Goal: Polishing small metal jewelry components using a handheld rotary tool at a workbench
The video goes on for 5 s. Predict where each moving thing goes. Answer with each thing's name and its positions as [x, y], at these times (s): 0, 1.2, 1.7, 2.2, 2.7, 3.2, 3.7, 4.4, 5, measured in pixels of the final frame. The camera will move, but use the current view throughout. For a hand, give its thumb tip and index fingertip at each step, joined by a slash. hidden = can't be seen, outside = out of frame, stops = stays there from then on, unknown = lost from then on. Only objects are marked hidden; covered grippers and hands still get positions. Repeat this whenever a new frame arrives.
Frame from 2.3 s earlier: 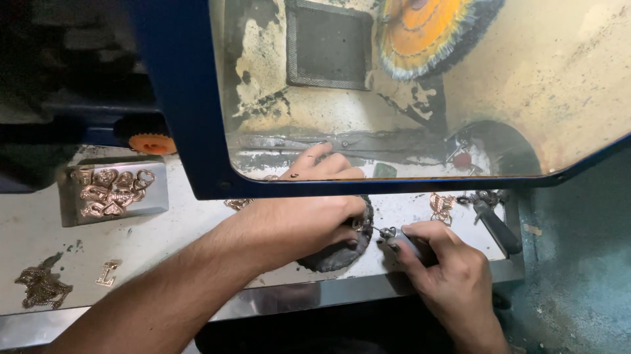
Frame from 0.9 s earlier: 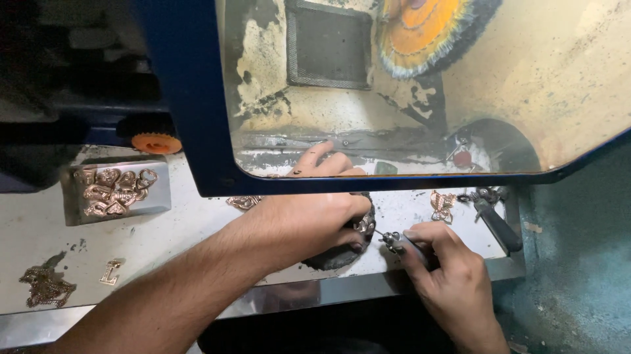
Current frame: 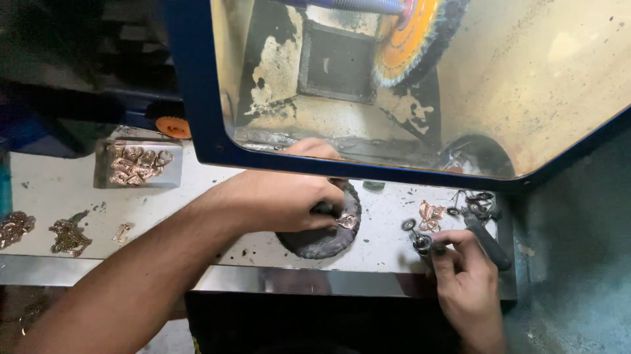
gray handheld rotary tool: [427, 252] [427, 245] [483, 268] [471, 276] [414, 224] [413, 218] [393, 250] [383, 246] [385, 245]
left hand: [335, 226]/[328, 217] [257, 175]/[236, 174] [408, 201]/[414, 180] [406, 184]/[448, 172] [359, 208]/[355, 177] [358, 184]/[352, 192] [336, 218]/[321, 213] [337, 216]/[317, 211] [336, 220]/[316, 216]
right hand: [436, 246]/[435, 242] [439, 242]/[437, 237] [506, 255]/[489, 243] [493, 260]/[474, 252] [402, 229]/[420, 209] [403, 223]/[418, 202] [381, 254]/[395, 232] [368, 254]/[383, 230] [370, 253]/[384, 228]

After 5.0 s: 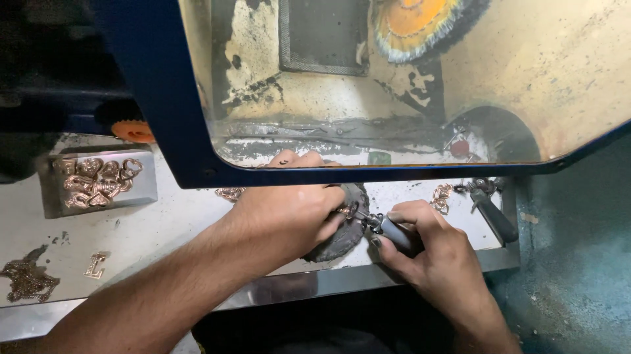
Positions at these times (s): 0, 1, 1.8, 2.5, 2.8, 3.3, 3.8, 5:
gray handheld rotary tool: [396, 234] [391, 234] [403, 249] [388, 248] [388, 248] [391, 246] [400, 252] [395, 248]
small rose-gold pendant: [346, 209] [350, 212] [349, 219] [353, 223] [352, 225] [351, 228] [352, 216] [354, 213]
right hand: [381, 244]/[393, 217] [375, 246]/[385, 217] [390, 254]/[407, 230] [375, 257]/[390, 232] [374, 257]/[389, 234] [377, 257]/[391, 232] [388, 261]/[405, 233] [380, 255]/[396, 230]

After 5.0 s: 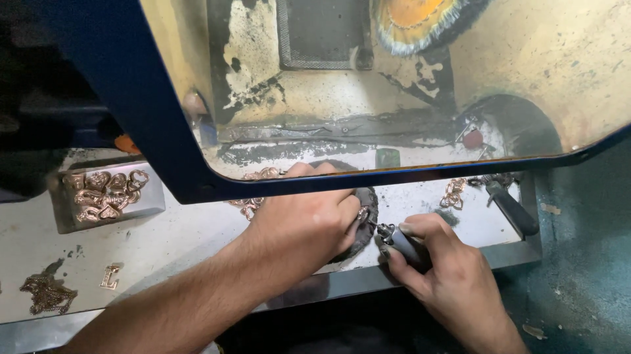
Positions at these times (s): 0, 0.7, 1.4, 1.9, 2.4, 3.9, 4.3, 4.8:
gray handheld rotary tool: [406, 248] [431, 235] [415, 241] [413, 239] [424, 242] [412, 232] stops
left hand: [354, 212]/[337, 219] [345, 222]/[353, 217] [354, 223]/[349, 218] [354, 225]/[346, 214] [351, 223]/[339, 215] [354, 213]/[346, 213] [349, 210]/[350, 210] [343, 205]/[348, 205]
right hand: [391, 256]/[407, 229] [419, 240]/[435, 216] [397, 251]/[413, 226] [396, 250]/[410, 226] [404, 250]/[424, 228] [396, 246]/[403, 220] [395, 244]/[402, 221] [391, 246]/[398, 219]

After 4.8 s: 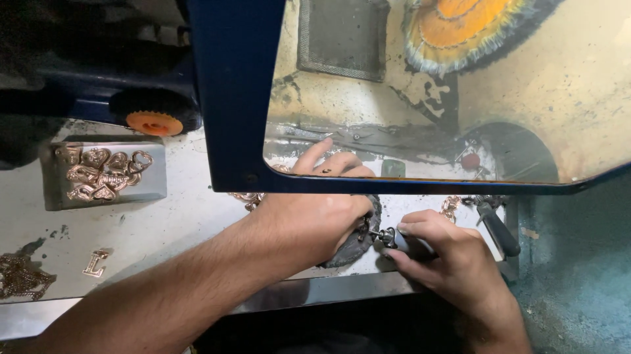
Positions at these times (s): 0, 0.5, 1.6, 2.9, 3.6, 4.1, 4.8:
gray handheld rotary tool: [408, 242] [414, 261] [422, 256] [457, 250] [443, 241] [428, 236] [422, 247]
left hand: [353, 211]/[357, 212] [365, 226]/[358, 221] [359, 228]/[380, 217] [352, 223]/[348, 222] [371, 236]/[360, 228] [368, 233]/[365, 225] [357, 234]/[364, 223]
right hand: [389, 255]/[399, 229] [398, 266]/[417, 246] [406, 262]/[421, 240] [453, 246]/[465, 239] [429, 240]/[450, 227] [410, 234]/[429, 222] [407, 251]/[424, 232]

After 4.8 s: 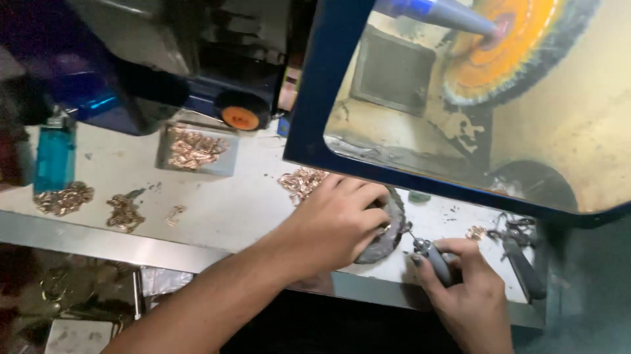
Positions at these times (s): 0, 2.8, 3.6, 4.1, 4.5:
gray handheld rotary tool: [436, 263] [505, 282] [540, 303] stops
left hand: [374, 231]/[381, 222] [370, 248]/[371, 243] [475, 213]/[482, 216] [494, 229]/[505, 224] [500, 221]/[489, 225]
right hand: [420, 264]/[440, 249] [505, 290]/[521, 277] [558, 299]/[542, 284] [559, 296]/[548, 283] [558, 299]/[549, 282]

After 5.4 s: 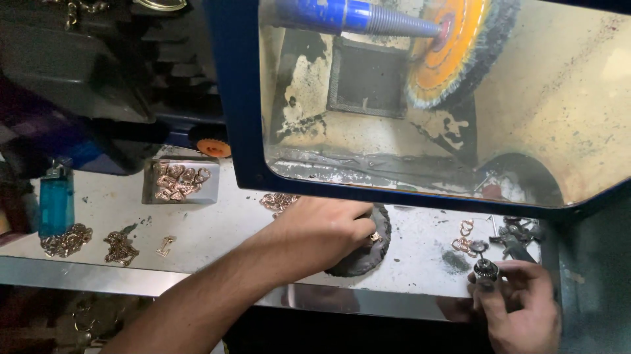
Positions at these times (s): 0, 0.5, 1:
left hand: [352, 234]/[343, 235] [353, 233]/[358, 236] outside/[214, 341]

